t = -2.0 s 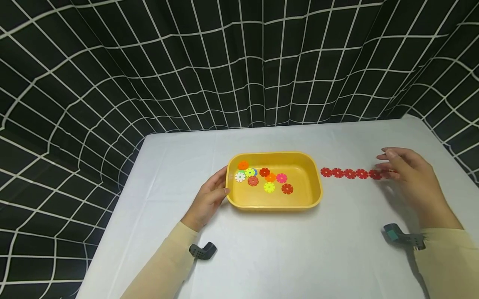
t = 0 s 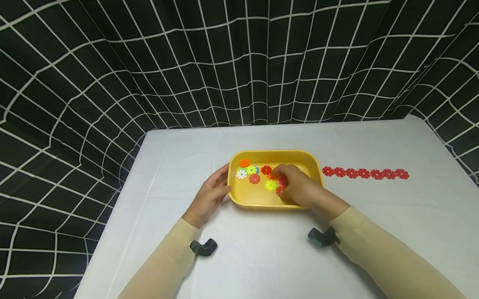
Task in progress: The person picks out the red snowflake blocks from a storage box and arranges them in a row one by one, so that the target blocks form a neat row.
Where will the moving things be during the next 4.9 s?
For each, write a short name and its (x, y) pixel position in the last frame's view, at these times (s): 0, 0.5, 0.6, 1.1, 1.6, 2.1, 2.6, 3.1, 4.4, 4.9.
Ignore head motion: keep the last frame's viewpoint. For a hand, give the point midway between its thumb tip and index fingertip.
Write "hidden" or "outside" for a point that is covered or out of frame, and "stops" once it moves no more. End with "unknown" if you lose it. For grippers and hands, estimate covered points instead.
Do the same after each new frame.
red snowflake block: (281, 190) (277, 192) (277, 192) (276, 192) (275, 190) (270, 183) (279, 162) (299, 156) (394, 155) (417, 169)
right hand: (280, 187) (277, 186) (276, 186) (276, 188) (278, 189) (276, 186) (280, 165) (302, 153) (400, 152) (425, 163)

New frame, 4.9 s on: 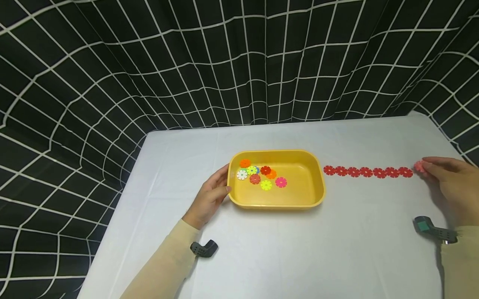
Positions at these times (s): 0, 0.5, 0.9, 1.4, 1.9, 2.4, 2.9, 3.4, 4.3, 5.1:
red snowflake block: (266, 170) (266, 170) (266, 170) (266, 170) (266, 170) (266, 170) (266, 170) (266, 170) (264, 168) (270, 159)
right hand: (429, 161) (434, 168) (435, 167) (422, 147) (354, 143) (295, 149) (265, 151) (260, 162) (266, 166) (275, 157)

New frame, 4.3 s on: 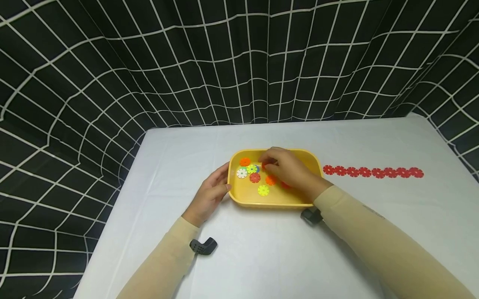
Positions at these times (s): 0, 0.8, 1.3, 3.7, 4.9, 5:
red snowflake block: (264, 167) (271, 158) (315, 152) hidden (432, 172) (432, 172)
right hand: (266, 165) (276, 156) (319, 148) unknown

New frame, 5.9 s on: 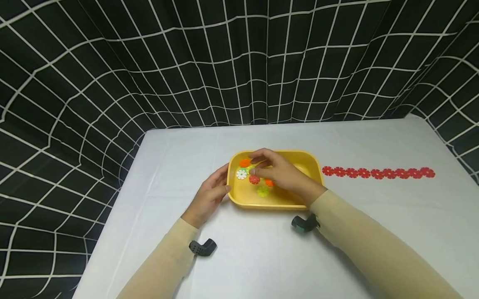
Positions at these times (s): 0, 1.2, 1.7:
red snowflake block: (254, 179) (258, 172) (265, 165)
right hand: (254, 165) (257, 177) (266, 166)

